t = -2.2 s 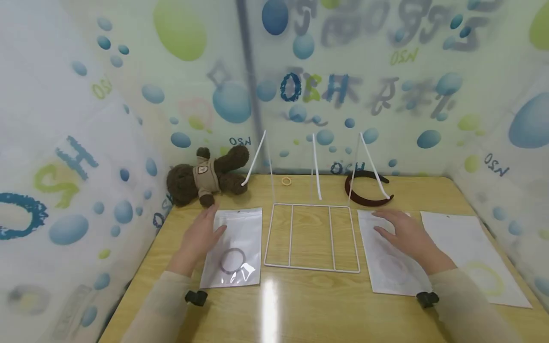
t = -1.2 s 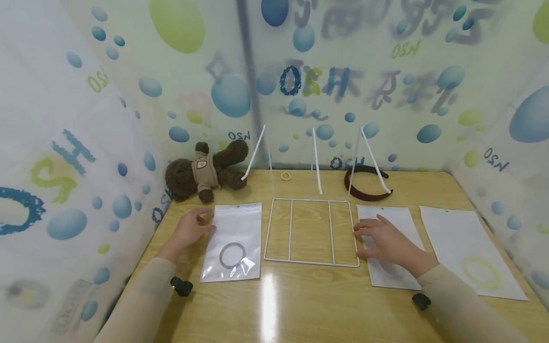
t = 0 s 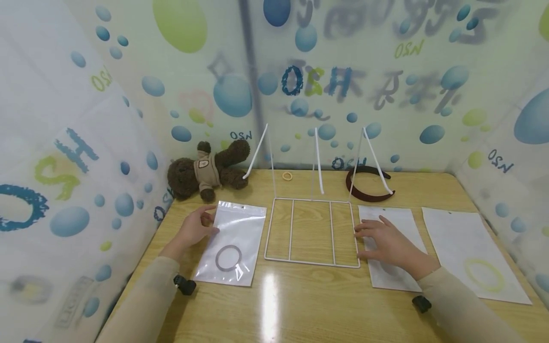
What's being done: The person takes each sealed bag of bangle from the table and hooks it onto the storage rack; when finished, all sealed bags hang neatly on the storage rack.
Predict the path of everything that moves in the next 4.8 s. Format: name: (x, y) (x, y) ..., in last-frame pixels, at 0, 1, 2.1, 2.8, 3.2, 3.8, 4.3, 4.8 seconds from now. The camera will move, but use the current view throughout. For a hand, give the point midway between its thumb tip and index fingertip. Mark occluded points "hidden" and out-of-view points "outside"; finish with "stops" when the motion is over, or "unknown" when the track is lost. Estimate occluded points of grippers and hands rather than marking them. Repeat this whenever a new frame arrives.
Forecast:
white sealed bag with purple-brown bangle: (232, 243) (233, 242) (233, 225) (237, 215) (236, 218) (226, 209) stops
left hand: (212, 218) (214, 214) (207, 198) (208, 194) (203, 195) (186, 184) (188, 184) (193, 184)

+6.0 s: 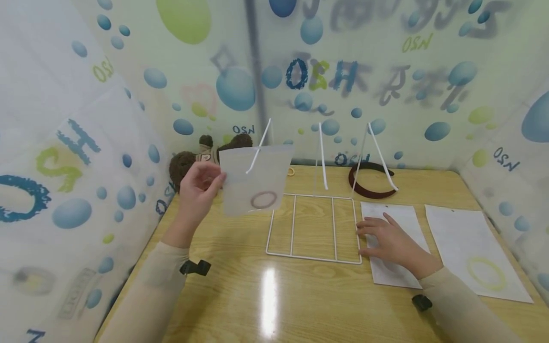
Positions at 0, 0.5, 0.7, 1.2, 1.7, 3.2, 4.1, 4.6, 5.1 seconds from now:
left hand: (216, 172) (216, 182) (228, 195) (254, 223) (265, 239) stops

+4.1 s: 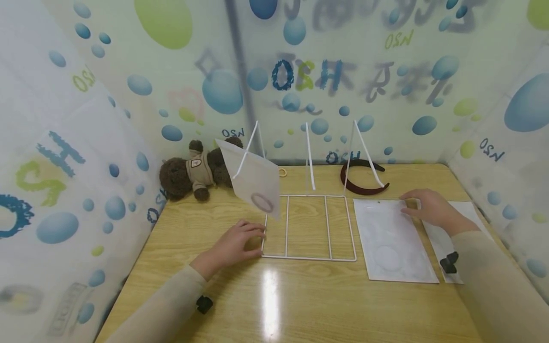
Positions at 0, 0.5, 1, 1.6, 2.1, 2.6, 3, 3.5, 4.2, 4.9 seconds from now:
white sealed bag with clear bangle: (392, 239) (392, 239) (393, 238) (393, 237) (393, 238) (393, 233) (388, 236) (382, 234) (344, 231) (330, 225)
right hand: (396, 206) (397, 207) (399, 205) (401, 202) (405, 200) (421, 200) (420, 202) (416, 210) (386, 201) (365, 194)

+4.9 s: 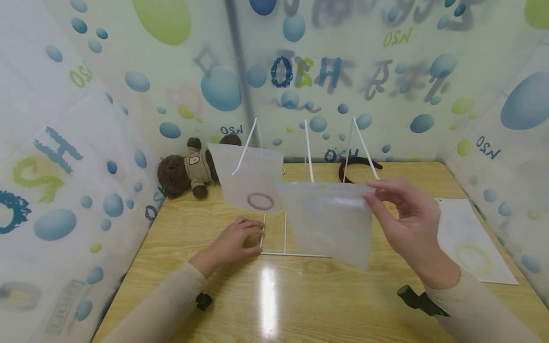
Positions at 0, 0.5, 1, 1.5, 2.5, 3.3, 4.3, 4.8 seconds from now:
white sealed bag with clear bangle: (329, 222) (321, 224) (321, 220) (322, 204) (317, 202) stops
right hand: (364, 191) (355, 190) (349, 188) (345, 182) (365, 177) (416, 188) (459, 206) (460, 207)

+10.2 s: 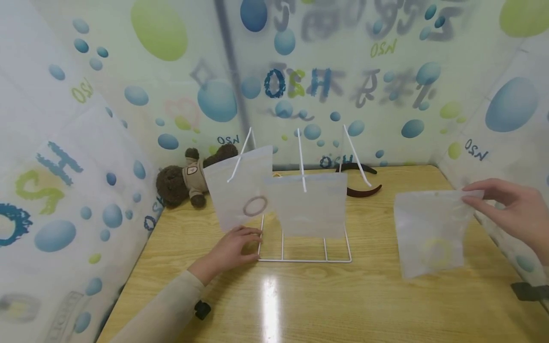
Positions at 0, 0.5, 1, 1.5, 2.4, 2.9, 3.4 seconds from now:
white sealed bag with yellow bangle: (433, 232) (421, 217) (416, 226) (394, 216) (365, 215) (368, 216) (364, 210)
right hand: (462, 195) (456, 195) (451, 191) (431, 187) (402, 184) (402, 182) (396, 177)

